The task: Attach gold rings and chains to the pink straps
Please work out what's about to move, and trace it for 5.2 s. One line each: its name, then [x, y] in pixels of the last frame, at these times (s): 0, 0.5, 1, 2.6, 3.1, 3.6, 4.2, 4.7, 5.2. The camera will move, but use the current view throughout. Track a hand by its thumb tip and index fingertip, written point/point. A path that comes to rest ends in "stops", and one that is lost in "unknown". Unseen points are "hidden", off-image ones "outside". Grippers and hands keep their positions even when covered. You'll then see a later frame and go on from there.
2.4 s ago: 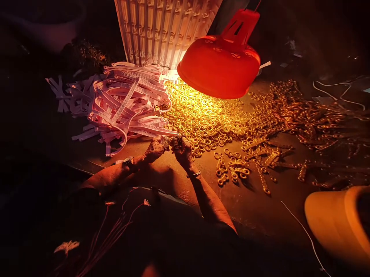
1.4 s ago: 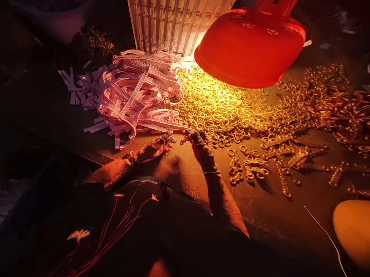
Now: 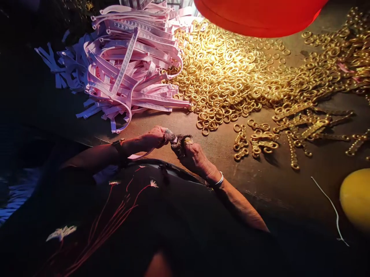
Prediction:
pink strap: [138, 155] hidden hidden [154, 155] stops
pink strap: hidden hidden hidden [148, 65] [164, 89] [158, 102] [171, 105] [180, 132] [185, 128]
left hand: [176, 142]/[170, 143] [180, 156]/[174, 158] [180, 155]/[173, 155] [150, 68]/[153, 70] [163, 105]/[162, 108] [158, 122]/[162, 120] [154, 134]/[168, 135] [173, 132]/[178, 139] [180, 131]/[182, 132]
right hand: [174, 146]/[176, 147] [170, 157]/[177, 160] [168, 155]/[177, 160] [246, 152]/[246, 153] unknown

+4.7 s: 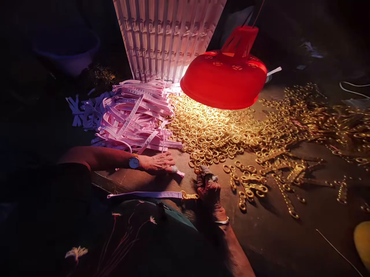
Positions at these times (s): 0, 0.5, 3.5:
pink strap: [173, 170] [178, 167] [164, 158]
left hand: [166, 170]/[171, 177] [173, 169]/[175, 170] [169, 161]/[169, 158]

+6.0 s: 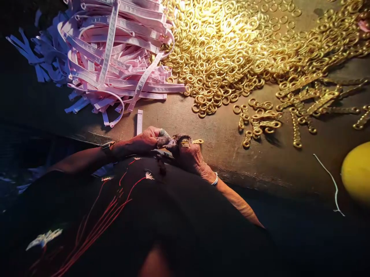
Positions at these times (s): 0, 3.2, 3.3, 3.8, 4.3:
pink strap: [165, 144] [153, 139] stops
pink strap: hidden [159, 118] [160, 116] [177, 114] [176, 104]
gold ring clasp: [176, 142] [191, 134] stops
gold ring clasp: hidden [210, 43] [212, 46] [190, 111] [183, 105]
left hand: [175, 144]/[168, 145] [173, 109]/[170, 109] [173, 106]/[171, 107] [178, 119]/[183, 117] [172, 118]/[173, 115]
right hand: [167, 145]/[173, 140] [208, 46]/[206, 50] [206, 49]/[208, 55] [186, 114]/[189, 112] [180, 110]/[182, 115]

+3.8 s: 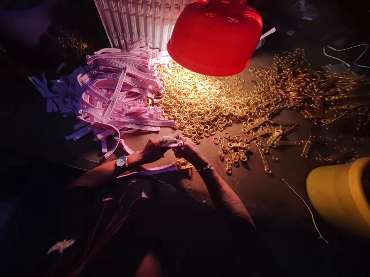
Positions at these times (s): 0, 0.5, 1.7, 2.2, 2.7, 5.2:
pink strap: [169, 145] [168, 137] [159, 142] [169, 136] [153, 156] [143, 168]
pink strap: [116, 92] [116, 92] [116, 92] [116, 92] [116, 92] [124, 80]
gold ring clasp: [179, 143] [173, 137] [180, 133] [177, 135] [174, 136] [181, 173]
left hand: [170, 149]/[173, 147] [164, 147]/[165, 145] [172, 131]/[170, 133] [177, 135]/[167, 139] [174, 138]/[167, 142] [128, 88]/[127, 82]
right hand: [176, 145]/[178, 144] [171, 141]/[173, 146] [181, 130]/[181, 135] [172, 134]/[170, 137] [172, 134]/[176, 139] unknown

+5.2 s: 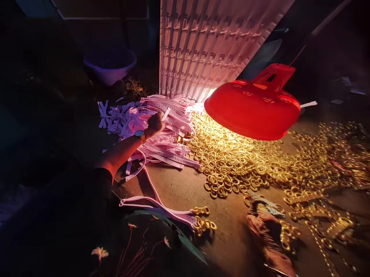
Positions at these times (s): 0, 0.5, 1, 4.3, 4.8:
pink strap: [164, 118] [182, 177] hidden [196, 171] [198, 179]
left hand: [164, 124]/[164, 119] [179, 188]/[179, 185] unknown

